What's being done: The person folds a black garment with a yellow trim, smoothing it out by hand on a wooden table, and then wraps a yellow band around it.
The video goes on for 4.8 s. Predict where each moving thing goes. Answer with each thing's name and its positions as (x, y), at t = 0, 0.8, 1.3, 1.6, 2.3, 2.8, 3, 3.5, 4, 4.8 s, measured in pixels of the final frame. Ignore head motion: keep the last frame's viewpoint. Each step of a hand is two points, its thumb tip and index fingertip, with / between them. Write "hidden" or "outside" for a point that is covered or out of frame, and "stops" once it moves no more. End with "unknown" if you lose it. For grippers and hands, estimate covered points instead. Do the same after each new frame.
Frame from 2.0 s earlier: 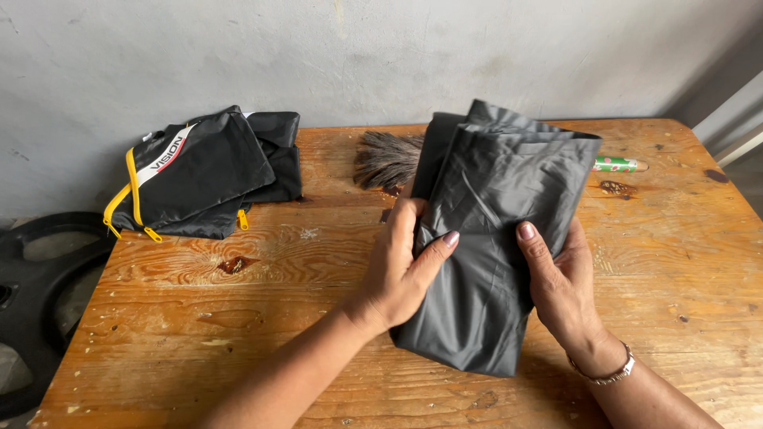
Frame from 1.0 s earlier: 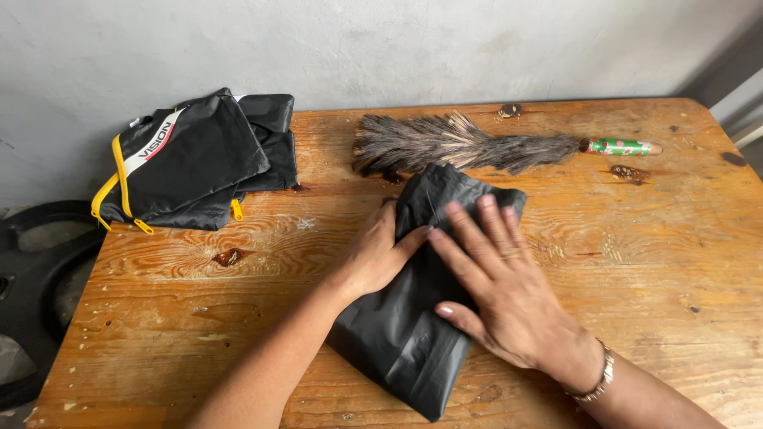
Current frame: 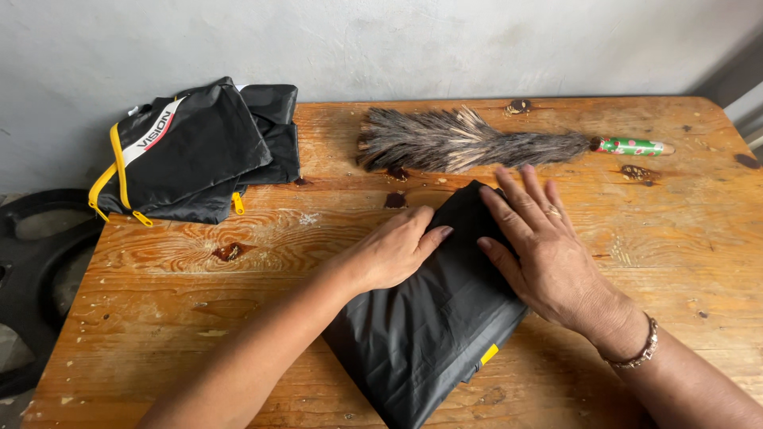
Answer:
black garment with yellow trim: (432, 304) (439, 295) (439, 294) (440, 293) (440, 270) (460, 266) (467, 258) (470, 260) (474, 277) (497, 284)
left hand: (447, 231)/(425, 240) (392, 221)/(374, 262) (388, 242)/(358, 278) (373, 249)/(357, 271) (399, 250)/(360, 220) (483, 271)/(461, 215) (482, 272)/(459, 218) (512, 245)/(470, 193) (518, 256)/(470, 197) (494, 228)/(465, 187)
right hand: (483, 245)/(483, 190) (468, 228)/(465, 205) (468, 226)/(465, 206) (468, 223)/(464, 206) (472, 212)/(473, 197) (469, 211)/(471, 193) (493, 207)/(510, 175) (498, 208)/(513, 185) (502, 218)/(538, 204) (533, 246)/(523, 190)

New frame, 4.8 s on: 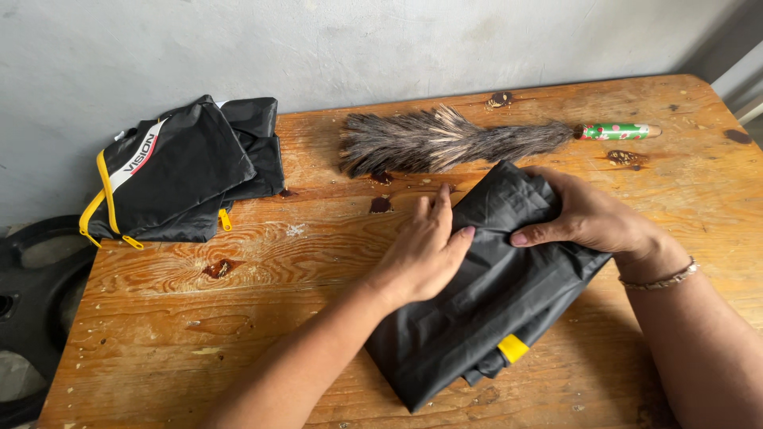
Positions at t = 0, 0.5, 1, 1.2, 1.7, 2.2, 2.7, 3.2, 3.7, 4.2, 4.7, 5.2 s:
black garment with yellow trim: (483, 284) (493, 288) (465, 192) (473, 194) (471, 190) (484, 189) (463, 233) (454, 255) (457, 267) (443, 273) (436, 274) (443, 284)
left hand: (474, 228)/(445, 188) (491, 270)/(494, 243) (462, 192)/(425, 157) (483, 208)/(423, 159) (468, 202)/(417, 160) (471, 206)/(437, 146) (466, 203)/(439, 181) (439, 197)/(399, 197) (503, 237)/(481, 229) (478, 214)/(489, 193) (480, 233)/(486, 200) (489, 250)/(483, 202)
right hand: (514, 243)/(504, 186) (539, 249)/(520, 174) (548, 168)/(499, 167) (519, 203)/(502, 185) (487, 211)/(529, 188) (541, 188)/(528, 187) (482, 187)/(481, 185) (469, 224)/(485, 187) (481, 218)/(495, 176) (467, 342)/(462, 277) (487, 353)/(419, 308) (478, 357)/(449, 319)

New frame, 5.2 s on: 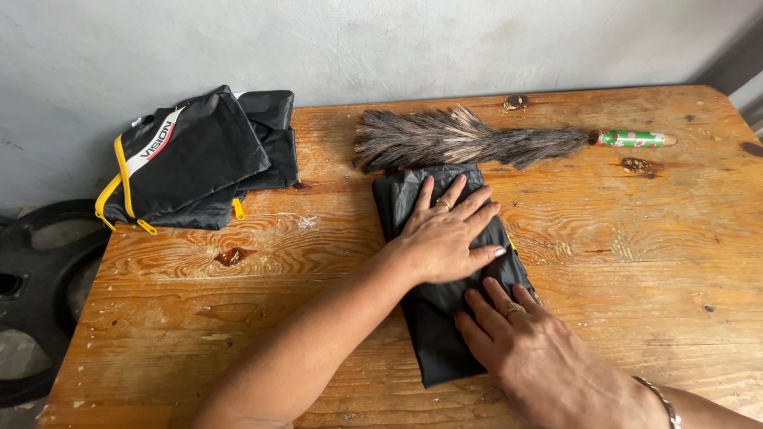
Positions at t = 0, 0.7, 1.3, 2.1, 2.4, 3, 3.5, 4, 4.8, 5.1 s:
black garment with yellow trim: (453, 282) (459, 322) (457, 326) (462, 275) (452, 265) (448, 262) (436, 254) (433, 254) (439, 248) (447, 258)
left hand: (501, 250)/(496, 203) (494, 285)/(498, 241) (487, 283)/(496, 243) (427, 218)/(437, 217) (388, 241)/(411, 205) (434, 277)/(404, 232) (397, 223)/(383, 240) (389, 220)/(377, 233) (426, 225)/(395, 216) (430, 246)/(405, 218)
right hand: (486, 356)/(458, 317) (525, 404)/(485, 373) (517, 358)/(475, 328) (502, 299)/(490, 296) (492, 277)/(497, 284) (502, 278)/(522, 236) (447, 205)/(451, 189) (429, 211)/(427, 197) (442, 215)/(437, 197) (459, 233)/(445, 194)

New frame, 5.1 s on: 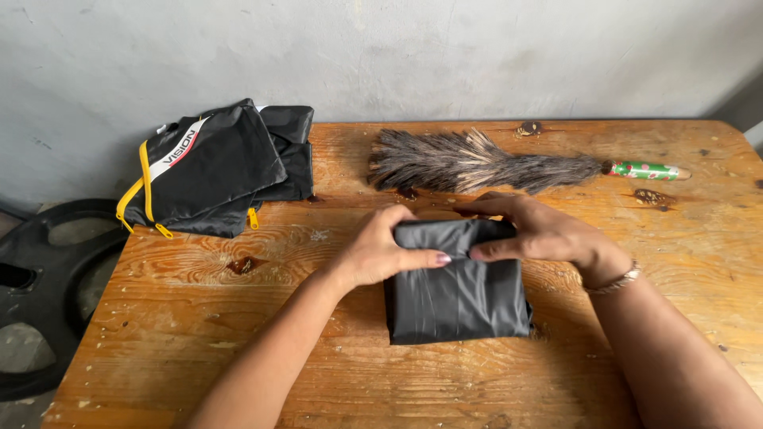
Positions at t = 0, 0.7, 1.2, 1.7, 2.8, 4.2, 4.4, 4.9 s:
black garment with yellow trim: (458, 280) (459, 231) (456, 259) (469, 266) (526, 244) (485, 239) (469, 214) (468, 216)
left hand: (442, 268)/(417, 238) (442, 264)/(430, 219) (446, 267)/(431, 243) (431, 272)/(455, 248) (499, 266)/(466, 233) (484, 262)/(454, 215) (465, 239)/(431, 189) (458, 236)/(430, 186)
right hand: (471, 257)/(458, 216) (485, 252)/(487, 220) (489, 271)/(480, 231) (505, 261)/(501, 245) (544, 337)/(543, 150) (508, 300)/(514, 169) (500, 247)/(498, 180) (495, 234)/(509, 192)

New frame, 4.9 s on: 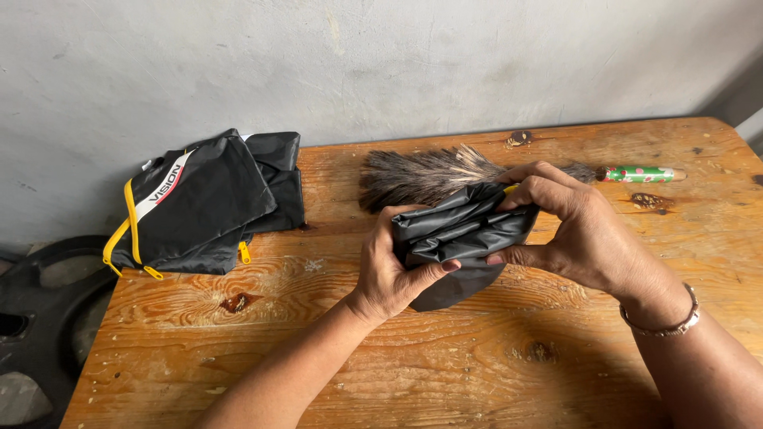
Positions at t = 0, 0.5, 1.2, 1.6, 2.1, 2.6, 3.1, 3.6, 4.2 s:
black garment with yellow trim: (463, 242) (457, 242) (458, 245) (461, 247) (462, 245) (465, 251) (470, 265) (471, 268) (468, 278)
left hand: (454, 264)/(422, 213) (456, 257)/(429, 214) (453, 257)/(421, 225) (455, 265)/(427, 216) (455, 265)/(425, 226) (455, 278)/(444, 213) (457, 266)/(443, 239) (457, 251)/(436, 215) (454, 259)/(438, 270)
right hand: (492, 260)/(503, 215) (473, 260)/(492, 214) (477, 266)/(491, 181) (485, 267)/(495, 204) (497, 262)/(500, 207) (490, 285)/(488, 197) (485, 260)/(505, 229) (476, 279)/(498, 237) (474, 228)/(501, 248)

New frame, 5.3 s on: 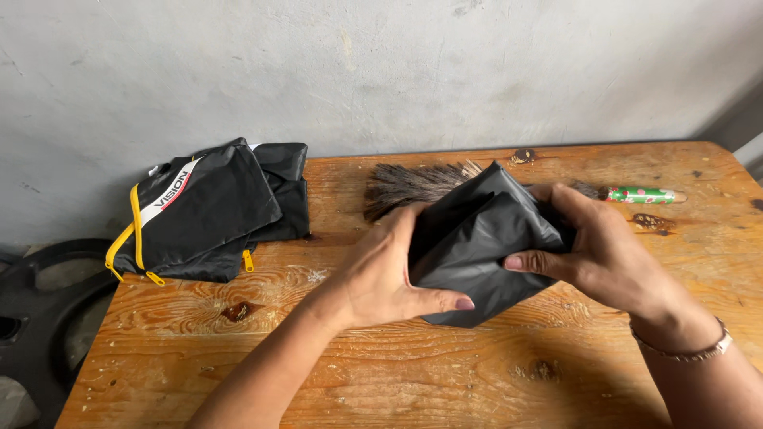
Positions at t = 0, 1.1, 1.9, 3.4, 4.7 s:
black garment with yellow trim: (486, 244) (449, 283) (447, 300) (466, 301) (464, 292)
left hand: (467, 306)/(435, 203) (408, 317)/(432, 302) (450, 277)/(430, 230) (450, 347)/(431, 259) (461, 335)/(423, 293)
right hand: (507, 264)/(514, 213) (492, 317)/(474, 315) (429, 324)/(446, 242) (502, 335)/(473, 255) (488, 317)/(507, 288)

